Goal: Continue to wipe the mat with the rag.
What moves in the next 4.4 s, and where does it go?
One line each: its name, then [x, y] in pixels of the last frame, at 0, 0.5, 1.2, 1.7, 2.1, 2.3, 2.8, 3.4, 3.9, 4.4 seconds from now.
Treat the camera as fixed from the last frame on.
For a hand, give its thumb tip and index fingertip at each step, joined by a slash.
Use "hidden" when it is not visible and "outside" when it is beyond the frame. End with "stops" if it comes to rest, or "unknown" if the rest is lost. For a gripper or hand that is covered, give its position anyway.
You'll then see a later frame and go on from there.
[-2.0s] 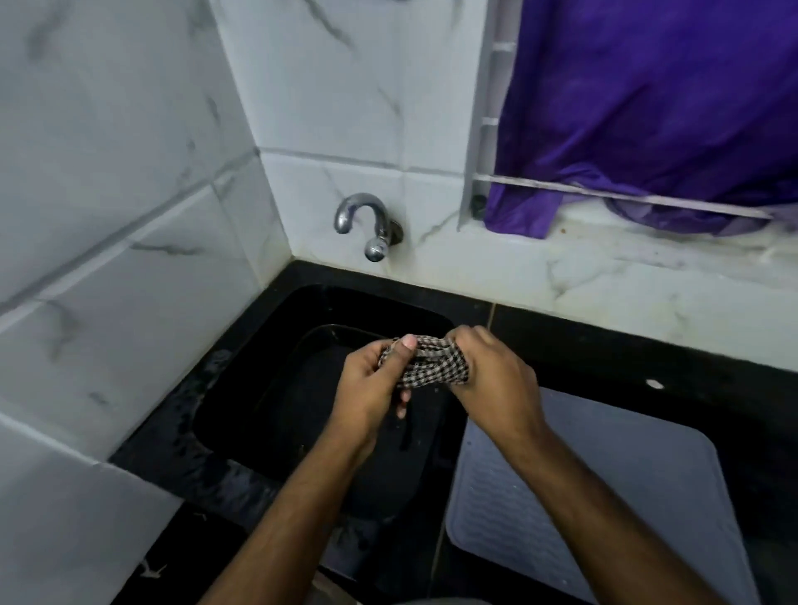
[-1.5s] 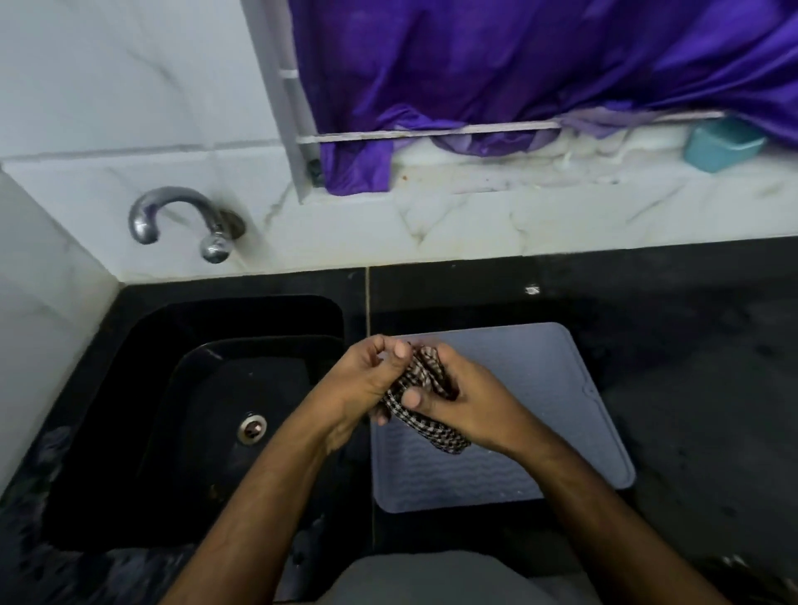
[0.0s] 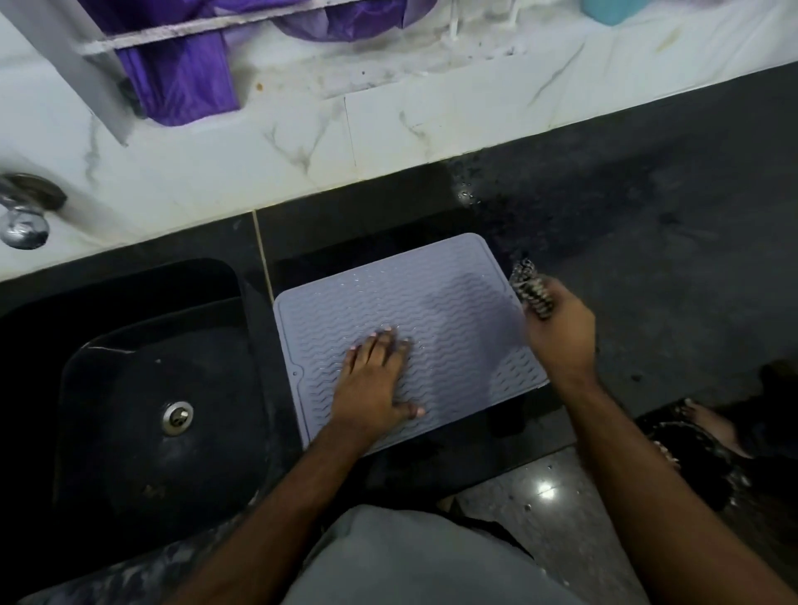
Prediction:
black and white checkered rag: [531, 288] [457, 352] [528, 326] [434, 378] [501, 306] [519, 335] [415, 376] [482, 294] [419, 349] [421, 320]
left hand: [425, 407]/[404, 336] [423, 404]/[401, 337] [433, 412]/[401, 347] [410, 393]/[401, 343] [381, 413]/[368, 330] [375, 427]/[356, 340] [371, 421]/[358, 342] [377, 431]/[354, 341] [377, 430]/[352, 347] [333, 437]/[319, 346]
right hand: [529, 306]/[533, 282] [436, 363]/[443, 339] [518, 343]/[516, 307] [411, 395]/[415, 372] [512, 333]/[511, 301] [497, 355]/[501, 323] [386, 397]/[397, 370] [484, 311]/[499, 296] [390, 360]/[408, 351] [409, 311]/[414, 302]

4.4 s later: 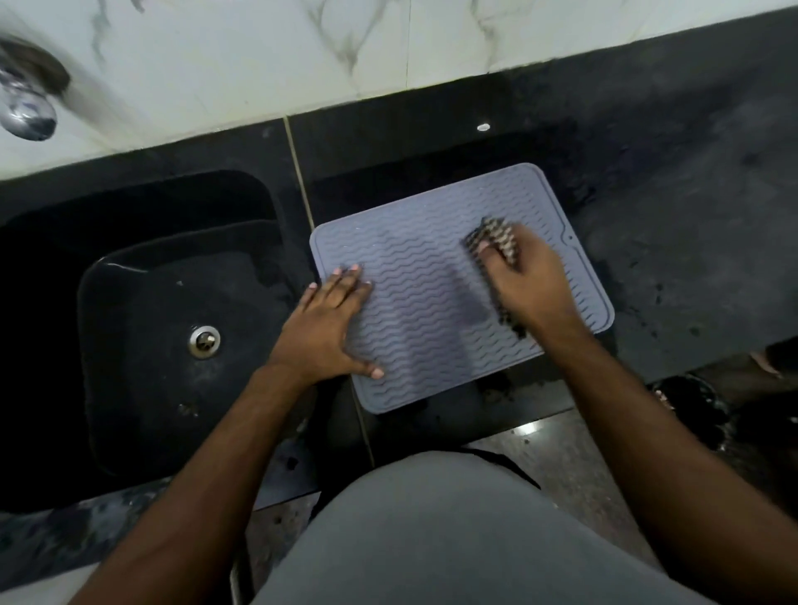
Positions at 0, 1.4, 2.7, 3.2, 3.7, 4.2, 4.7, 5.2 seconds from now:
black and white checkered rag: [494, 256] [410, 362] [383, 325] [493, 278] [522, 249] [382, 337] [392, 362] [400, 353]
left hand: [386, 372]/[368, 277] [365, 388]/[348, 281] [364, 392]/[342, 282] [362, 393]/[341, 281] [368, 394]/[340, 282] [369, 391]/[340, 277] [360, 406]/[343, 287] [348, 398]/[344, 290]
right hand: [484, 244]/[486, 235] [428, 373]/[394, 382] [395, 361]/[364, 354] [511, 294]/[487, 302] [543, 272]/[534, 247] [396, 348]/[382, 331] [402, 399]/[365, 403] [406, 389]/[376, 379]

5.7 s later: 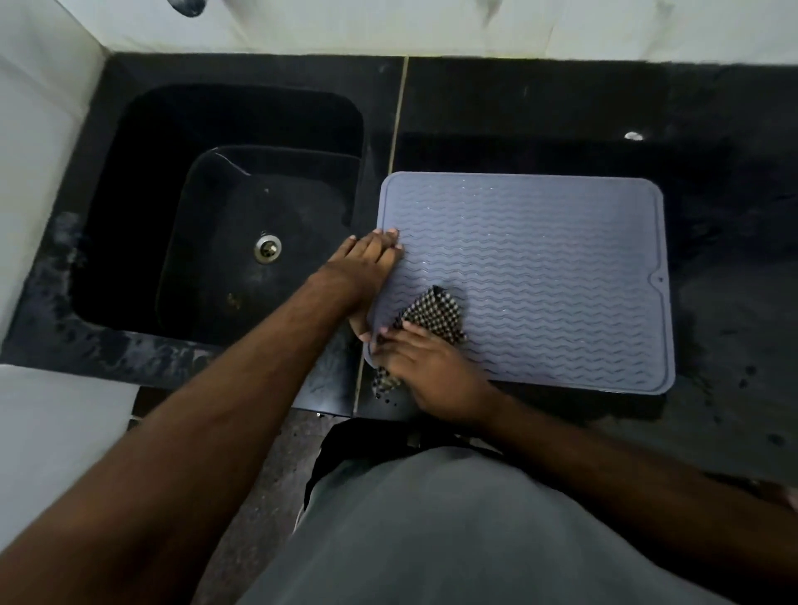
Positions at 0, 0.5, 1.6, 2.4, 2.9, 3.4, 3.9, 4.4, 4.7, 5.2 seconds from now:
black and white checkered rag: [421, 331] [428, 299] [612, 337] [587, 329] [576, 281] [596, 281] [415, 279] [641, 199] [634, 249] [432, 249]
left hand: [365, 341]/[394, 238] [362, 340]/[392, 239] [372, 301]/[400, 239] [394, 283]/[402, 242] [402, 309]/[402, 247] [379, 262]/[390, 228] [385, 235]/[389, 232] [383, 258]/[392, 224] [382, 257]/[389, 223] [383, 237]/[393, 225]
right hand: [405, 372]/[382, 366] [445, 306]/[412, 278] [614, 369]/[593, 373] [561, 344]/[568, 324] [578, 278]/[583, 239] [556, 286]/[584, 253] [394, 299]/[390, 278] [640, 219]/[651, 193] [588, 243]/[622, 226] [397, 263]/[410, 227]

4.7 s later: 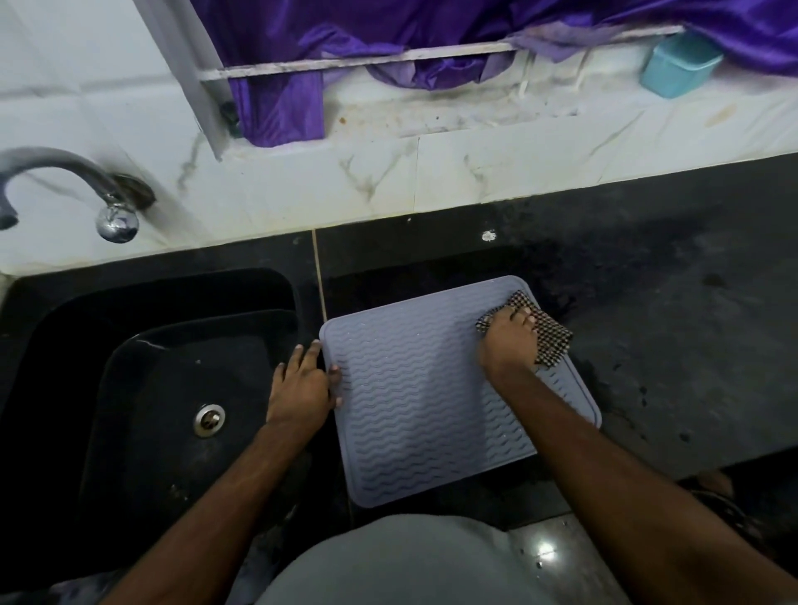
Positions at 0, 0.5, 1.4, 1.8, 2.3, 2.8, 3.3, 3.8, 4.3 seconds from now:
black and white checkered rag: [529, 327] [383, 374] [336, 341] [410, 320] [521, 299] [398, 330] [495, 267] [462, 302] [347, 337]
left hand: [339, 394]/[336, 361] [337, 376]/[341, 362] [338, 383]/[336, 355] [339, 379]/[338, 358] [345, 377]/[340, 362] [355, 378]/[350, 355] [374, 386]/[350, 373] [384, 392]/[343, 376] [372, 390]/[348, 364]
right hand: [497, 331]/[514, 312] [356, 396]/[357, 361] [347, 364]/[321, 348] [418, 336]/[395, 331] [507, 325]/[511, 298] [371, 340]/[373, 328] [505, 271]/[495, 257] [431, 305]/[438, 300] [350, 360]/[329, 342]

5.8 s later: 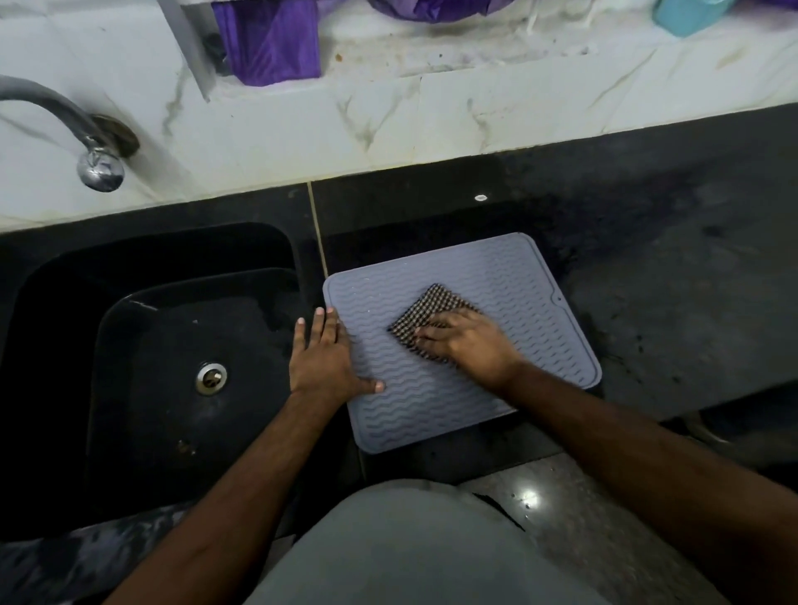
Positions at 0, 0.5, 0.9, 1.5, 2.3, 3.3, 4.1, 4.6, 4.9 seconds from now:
black and white checkered rag: [431, 321] [550, 303] [422, 351] [565, 328] [354, 411] [347, 419] [340, 467] [347, 425] [353, 424]
left hand: [386, 382]/[335, 311] [388, 378]/[334, 316] [376, 386]/[337, 317] [388, 434]/[370, 351] [366, 437]/[372, 365] [342, 427]/[340, 425] [343, 541]/[312, 508] [343, 483]/[312, 478] [338, 443]/[314, 427]
right hand: [448, 351]/[422, 344] [536, 321]/[531, 314] [388, 367]/[387, 355] [562, 348]/[553, 308] [359, 412]/[352, 373] [398, 389]/[371, 349] [320, 488]/[312, 436] [319, 425]/[311, 412] [340, 396]/[333, 377]

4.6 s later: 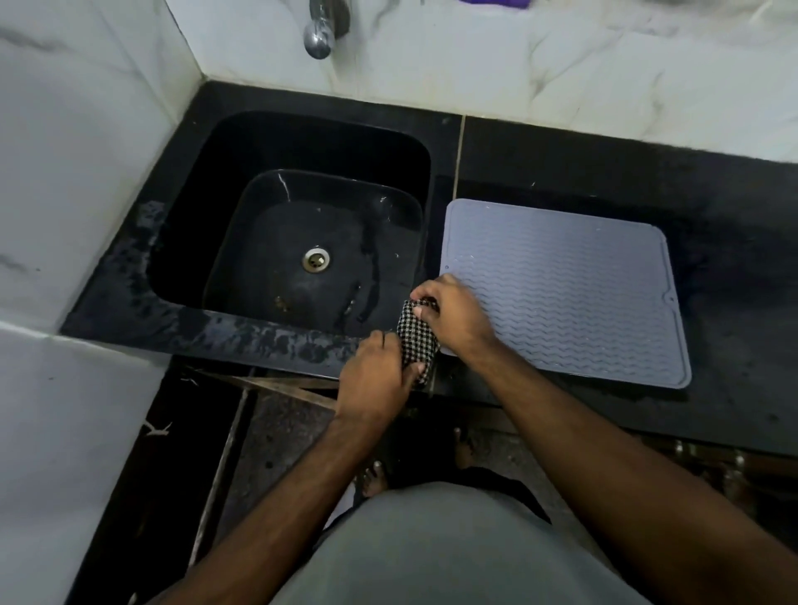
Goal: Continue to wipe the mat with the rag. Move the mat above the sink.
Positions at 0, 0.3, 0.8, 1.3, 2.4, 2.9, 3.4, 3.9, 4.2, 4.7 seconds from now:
black and white checkered rag: [418, 339] [427, 336] [395, 345] [395, 345] [395, 345] [395, 345] [395, 345] hidden hidden hidden
gray ribbed silicone mat: [559, 288] [559, 288] [559, 288] [558, 294] [558, 287] [572, 242] [565, 207] [556, 201] stops
left hand: [421, 358]/[395, 346] [440, 314]/[416, 302] [511, 258]/[478, 232] [488, 260]/[455, 241] [466, 197]/[462, 200] [480, 147]/[478, 156] [486, 114]/[475, 123] [485, 116]/[474, 125] [488, 110]/[473, 122] [487, 110]/[481, 118]
right hand: [414, 308]/[411, 296] [446, 286]/[444, 271] [602, 264]/[604, 249] [655, 272]/[671, 277] [670, 215]/[668, 225] [678, 174]/[673, 179] [674, 152]/[671, 161] [659, 140]/[655, 149] stops

